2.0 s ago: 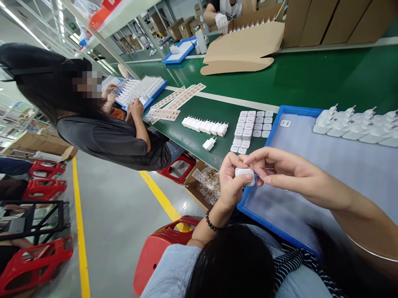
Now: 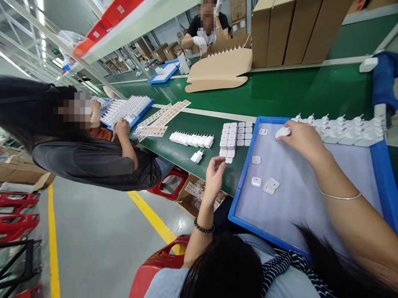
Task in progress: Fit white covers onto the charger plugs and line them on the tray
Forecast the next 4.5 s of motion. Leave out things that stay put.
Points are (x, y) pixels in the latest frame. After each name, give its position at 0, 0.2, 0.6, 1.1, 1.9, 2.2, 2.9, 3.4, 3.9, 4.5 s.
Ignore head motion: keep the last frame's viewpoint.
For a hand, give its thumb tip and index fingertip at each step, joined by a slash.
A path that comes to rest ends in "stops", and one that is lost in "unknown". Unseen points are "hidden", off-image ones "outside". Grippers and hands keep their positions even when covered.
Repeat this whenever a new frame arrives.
white charger plug: (197, 156) (197, 156) (197, 156) (211, 156) (217, 162) (242, 171) (222, 185) stops
white square charger cover: (263, 132) (263, 132) (263, 132) (262, 134) (260, 138) (262, 139) (233, 183) stops
left hand: (224, 162)/(225, 160) (213, 161)/(214, 158) (201, 164)/(192, 155) (202, 166)/(207, 151) (223, 164)/(219, 158) (245, 177)/(237, 163) (244, 196)/(234, 171) stops
right hand: (276, 136)/(280, 131) (279, 133)/(279, 122) (266, 138)/(265, 126) (261, 137)/(263, 132) (259, 139)/(260, 136) (260, 141)/(262, 139) (239, 177)/(244, 180) (241, 175)/(246, 181) (238, 176)/(245, 182) (237, 176)/(243, 181)

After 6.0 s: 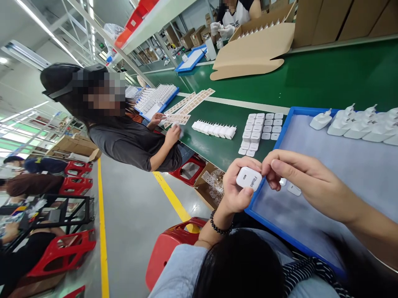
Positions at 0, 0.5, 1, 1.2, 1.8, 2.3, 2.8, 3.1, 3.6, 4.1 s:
white charger plug: (248, 178) (244, 181) (241, 180) (239, 177) (248, 177) (287, 136) (322, 139) (328, 138) stops
white square charger cover: (249, 179) (247, 183) (245, 181) (245, 176) (248, 178) (277, 137) hidden hidden hidden hidden
white charger plug: hidden (207, 144) (207, 144) (207, 144) (207, 144) (207, 144) (210, 142) (218, 143) (220, 144) (223, 147)
left hand: (255, 193)/(255, 173) (255, 189)/(252, 178) (241, 172)/(250, 178) (234, 170)/(254, 172) (245, 167)/(244, 175) (237, 149)/(238, 146) (215, 148)/(207, 139) (213, 150)/(213, 142) (220, 149)/(223, 140) (223, 151)/(223, 143)
right hand: (269, 160)/(271, 181) (258, 172)/(257, 179) (258, 175)/(251, 174) (259, 169)/(253, 167) (253, 187)/(242, 167) (278, 140)/(279, 136) (321, 131)/(329, 125) (282, 153)/(284, 152) (285, 162)/(288, 160) (302, 170)/(294, 169)

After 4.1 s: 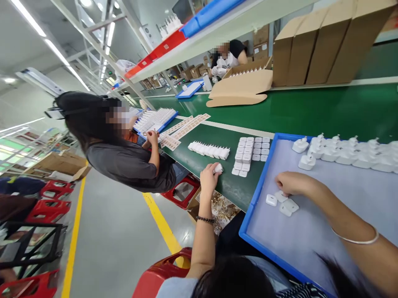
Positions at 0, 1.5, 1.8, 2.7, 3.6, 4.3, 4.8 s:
white charger plug: (218, 168) (238, 191) (240, 195) (241, 196) (240, 198) stops
white square charger cover: hidden (245, 188) (247, 195) (248, 196) (248, 199) (250, 201) (250, 203)
left hand: (219, 172)/(219, 164) (249, 203)/(248, 184) (250, 210)/(250, 188) (253, 212)/(251, 188) (257, 217)/(252, 190) (263, 224)/(254, 195) (264, 226)/(255, 197)
right hand: (293, 191)/(285, 190) (256, 193)/(246, 185) (253, 198)/(246, 190) (252, 198)/(248, 192) (252, 197)/(254, 194) (253, 200)/(256, 197) (252, 199)/(256, 201)

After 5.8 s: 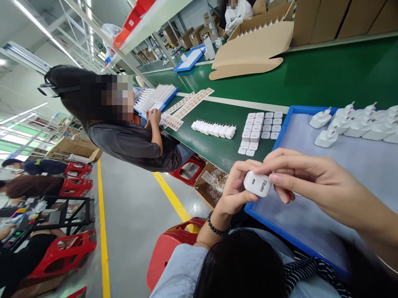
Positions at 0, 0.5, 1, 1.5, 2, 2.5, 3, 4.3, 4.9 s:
white charger plug: (254, 182) (247, 190) (249, 196) (268, 188) (259, 182) (263, 182) (259, 179) (297, 135) (305, 147)
white square charger cover: (257, 184) (249, 193) (250, 198) (270, 190) (260, 184) (263, 183) (259, 180) (288, 136) hidden
left hand: (259, 202)/(254, 177) (261, 206)/(254, 189) (252, 185)/(258, 195) (268, 197)/(283, 192) (258, 177)/(271, 183) (255, 172)/(277, 183) (272, 191)/(272, 179) (236, 147)/(244, 137) (224, 135)/(233, 128)
right hand: (267, 177)/(255, 179) (265, 167)/(257, 167) (279, 150)/(274, 154) (274, 150)/(270, 154) (274, 149)/(270, 153) (274, 150)/(269, 154) (273, 151)/(270, 154) (291, 139)/(299, 142) (290, 173)/(288, 176)

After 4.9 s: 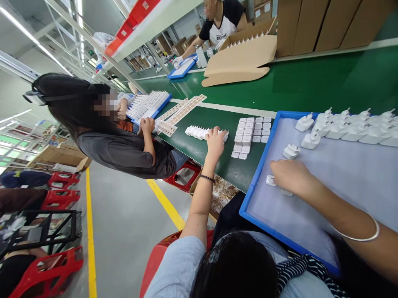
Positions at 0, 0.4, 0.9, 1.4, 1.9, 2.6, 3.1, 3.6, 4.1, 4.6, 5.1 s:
white charger plug: (224, 136) (225, 135) (228, 155) (225, 157) (234, 177) (232, 183) (232, 184) (232, 184) (232, 186) (235, 188) (239, 189)
white square charger cover: (271, 180) (269, 181) (262, 171) (252, 160) (243, 173) (241, 182) (242, 184) (241, 184) (241, 186) (243, 189) (245, 190)
left hand: (218, 140)/(227, 133) (223, 141)/(230, 133) (226, 166)/(234, 146) (226, 162)/(229, 154) (252, 189)/(252, 169) (265, 199)/(256, 172) (262, 206)/(254, 171) (260, 206)/(253, 171) (263, 209)/(254, 173) (265, 211)/(258, 178) (268, 216)/(252, 177)
right hand: (281, 175)/(279, 178) (278, 178)/(273, 184) (268, 170)/(268, 175) (255, 160)/(249, 158) (252, 170)/(246, 166) (256, 177)/(257, 176) (257, 181)/(259, 177) (256, 181)/(261, 178) (256, 182)/(264, 178) (257, 184)/(267, 176) (257, 187)/(271, 180)

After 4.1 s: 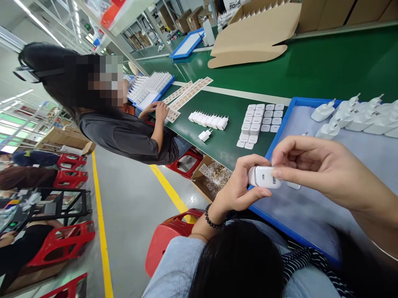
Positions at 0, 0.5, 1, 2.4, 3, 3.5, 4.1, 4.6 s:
white square charger cover: (267, 177) (268, 179) (270, 182) (266, 181) (268, 182) (266, 181) (259, 178) (252, 177)
left hand: (271, 202)/(264, 163) (274, 203)/(268, 169) (276, 209)/(261, 167) (272, 201)/(267, 174) (276, 203)/(269, 175) (265, 197)/(265, 174) (269, 200)/(264, 170) (261, 181)/(262, 174)
right hand: (268, 173)/(276, 169) (268, 175)/(279, 167) (269, 178)/(284, 171) (268, 175)/(285, 177) (269, 175)/(288, 180) (267, 175)/(287, 181) (267, 160)/(267, 167) (264, 166)/(262, 170)

